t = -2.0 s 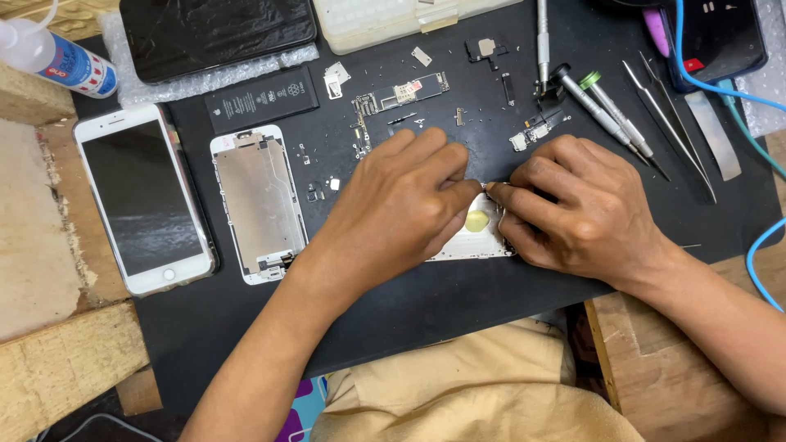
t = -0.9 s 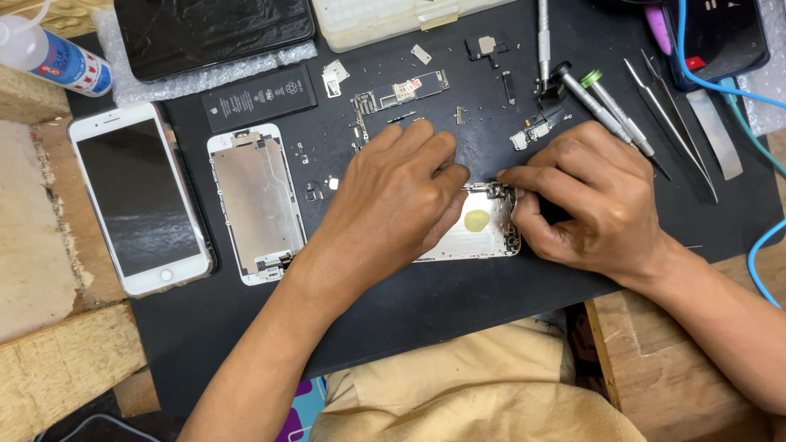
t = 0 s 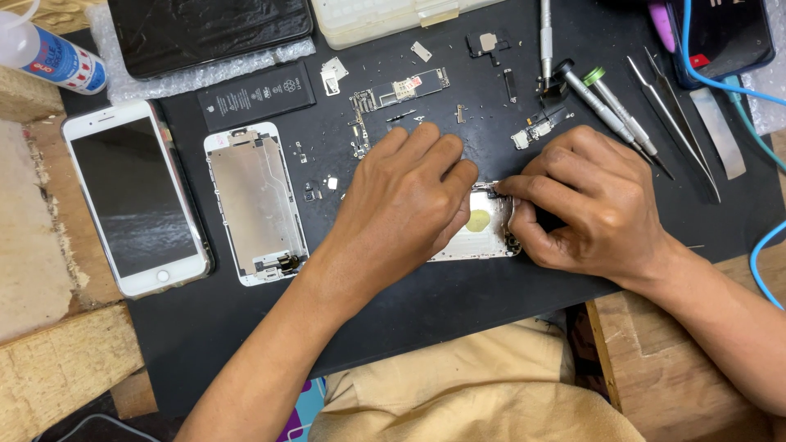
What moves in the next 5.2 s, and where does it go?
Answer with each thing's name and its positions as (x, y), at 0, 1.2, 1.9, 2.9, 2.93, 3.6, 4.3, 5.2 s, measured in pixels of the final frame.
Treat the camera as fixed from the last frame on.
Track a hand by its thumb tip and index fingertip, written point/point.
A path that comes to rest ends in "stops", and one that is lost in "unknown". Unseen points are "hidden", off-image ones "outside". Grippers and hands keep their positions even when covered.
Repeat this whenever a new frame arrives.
left hand: (454, 183)/(446, 190) (461, 166)/(450, 194) (464, 173)/(451, 195) (459, 196)/(449, 187) (458, 199)/(449, 187) (449, 200)/(448, 190) (459, 190)/(448, 189) (463, 176)/(450, 188)
right hand: (522, 181)/(501, 188) (527, 180)/(503, 186) (525, 181)/(501, 187) (507, 194)/(490, 197) (504, 195)/(489, 198) (503, 200)/(489, 195) (512, 192)/(489, 195) (511, 177)/(500, 178)

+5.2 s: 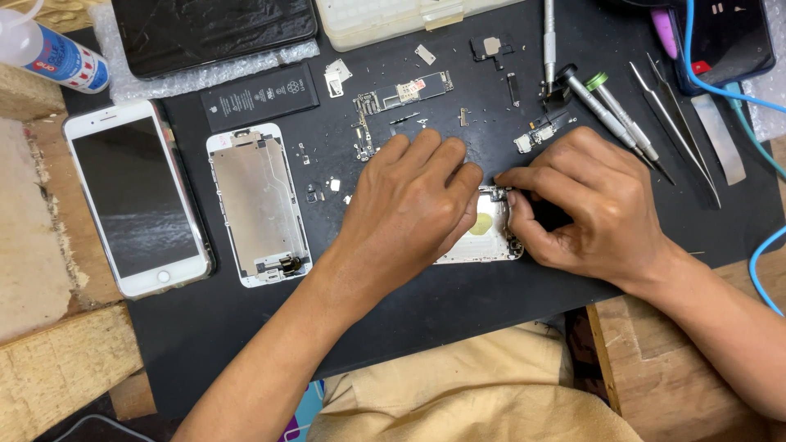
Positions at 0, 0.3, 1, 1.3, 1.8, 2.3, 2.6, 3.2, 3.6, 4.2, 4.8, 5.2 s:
left hand: (465, 179)/(453, 191) (465, 177)/(454, 191) (457, 191)/(446, 189) (457, 189)/(448, 189) (452, 180)/(449, 191) (457, 185)/(451, 189) (446, 202)/(444, 183) (448, 195)/(441, 188) (467, 183)/(450, 193) (460, 173)/(463, 179) (459, 181)/(462, 177) (460, 181)/(460, 178)
right hand: (514, 180)/(503, 181) (491, 187)/(493, 176) (490, 175)/(504, 184) (502, 183)/(499, 179) (500, 180)/(494, 182) (486, 185)/(494, 182) (488, 179)/(504, 183) (489, 177)/(502, 183) (488, 179)/(498, 183) (554, 158)/(547, 172) (579, 242)/(577, 232) (643, 324)/(621, 303)

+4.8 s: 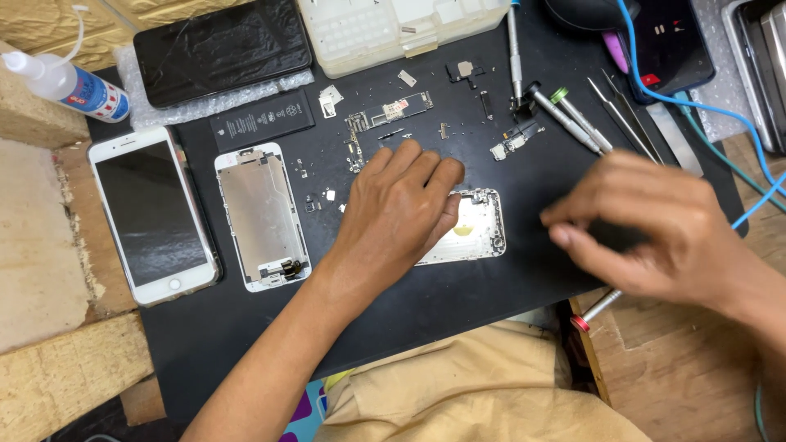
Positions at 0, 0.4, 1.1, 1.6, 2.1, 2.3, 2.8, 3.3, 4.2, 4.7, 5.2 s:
red-capped precision screwdriver: (615, 295) (611, 301) (545, 95) (523, 104) (519, 102) (520, 100) (521, 98) (522, 100) (537, 124) (537, 131) (542, 125)
left hand: (444, 188)/(445, 183) (445, 188)/(444, 184) (453, 192)/(440, 190) (448, 188)/(438, 189) (449, 188)/(437, 190) (448, 187)/(438, 191) (444, 189)/(435, 188) (449, 188)/(437, 186) (452, 200)/(449, 186) (448, 200)/(448, 203) (448, 200)/(448, 200)
right hand: (549, 233)/(548, 226) (623, 313)/(602, 296) (517, 120)/(561, 76) (501, 119)/(570, 44) (496, 116)/(560, 40) (498, 116)/(562, 39) (496, 110)/(565, 30) (502, 108)/(571, 32) (530, 119)/(584, 69) (533, 125)/(585, 77) (535, 118)/(590, 72)

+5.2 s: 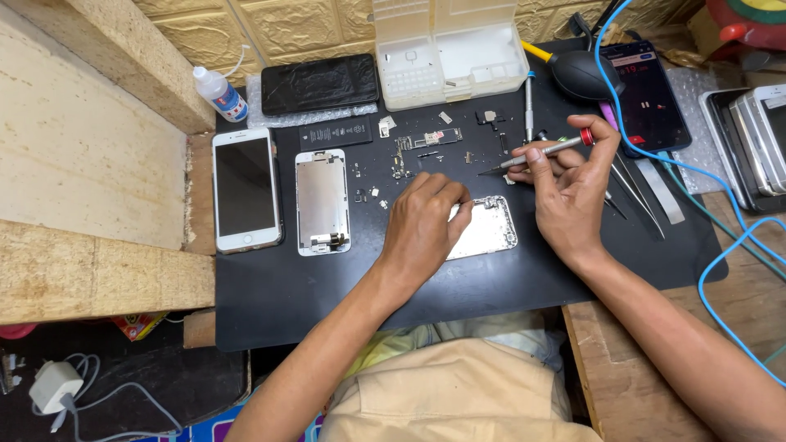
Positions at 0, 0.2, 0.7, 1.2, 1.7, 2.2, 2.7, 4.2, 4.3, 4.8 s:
red-capped precision screwdriver: (540, 153) (539, 153) (539, 153) (539, 152) (540, 153) (541, 155) (569, 192) (593, 201) stops
right hand: (535, 148)/(575, 118) (536, 149)/(574, 117) (536, 148)/(575, 117) (544, 148)/(578, 115) (545, 150)/(579, 117) (545, 150)/(579, 120) (571, 192)/(604, 180) (597, 200)/(636, 195) stops

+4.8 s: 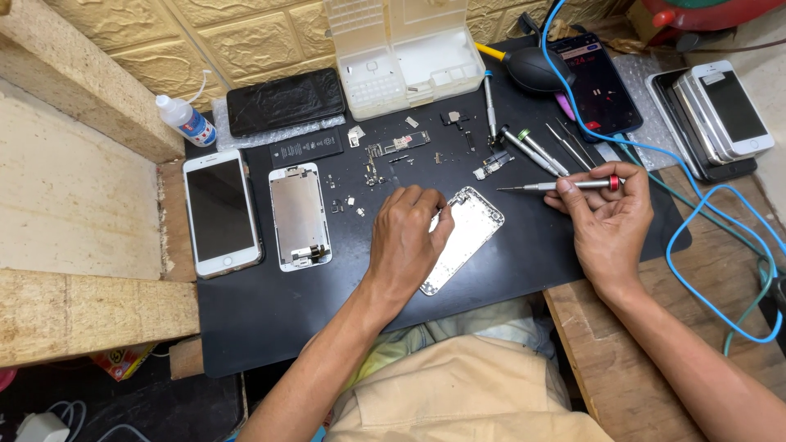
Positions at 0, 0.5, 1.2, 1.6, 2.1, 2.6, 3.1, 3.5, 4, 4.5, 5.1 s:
red-capped precision screwdriver: (560, 185) (560, 188) (521, 221) (515, 224) (515, 224) (514, 225) (510, 227) (503, 226) stops
right hand: (564, 182)/(598, 175) (564, 185)/(599, 180) (513, 219)/(531, 225) (511, 219)/(525, 227) (510, 219)/(523, 227) (510, 219)/(521, 228) (497, 219)/(503, 219) (487, 221)/(498, 219) (487, 217)/(495, 220) stops

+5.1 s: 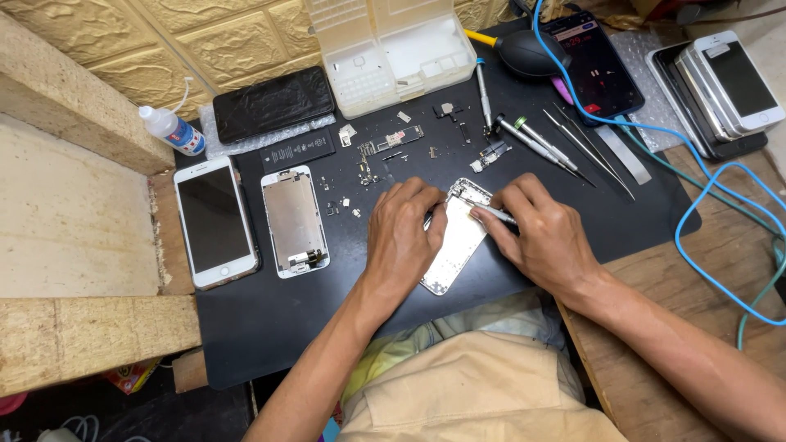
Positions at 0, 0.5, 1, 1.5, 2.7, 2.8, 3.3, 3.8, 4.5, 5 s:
red-capped precision screwdriver: (499, 214) (502, 214) (502, 211) (519, 185) (507, 211) (505, 210) stops
left hand: (439, 208)/(445, 202) (438, 208)/(445, 203) (438, 208)/(445, 203) (435, 206)/(441, 201) (438, 200)/(441, 194) (438, 200)/(441, 193) (436, 201)/(441, 191) (436, 202)/(440, 193) (437, 195)/(432, 203) (439, 191)/(432, 201)
right hand: (478, 208)/(494, 207) (482, 205)/(493, 210) (483, 205)/(493, 209) (507, 175)/(515, 186) (485, 204)/(492, 204) (485, 205)/(492, 205) (483, 200)/(490, 199) stops

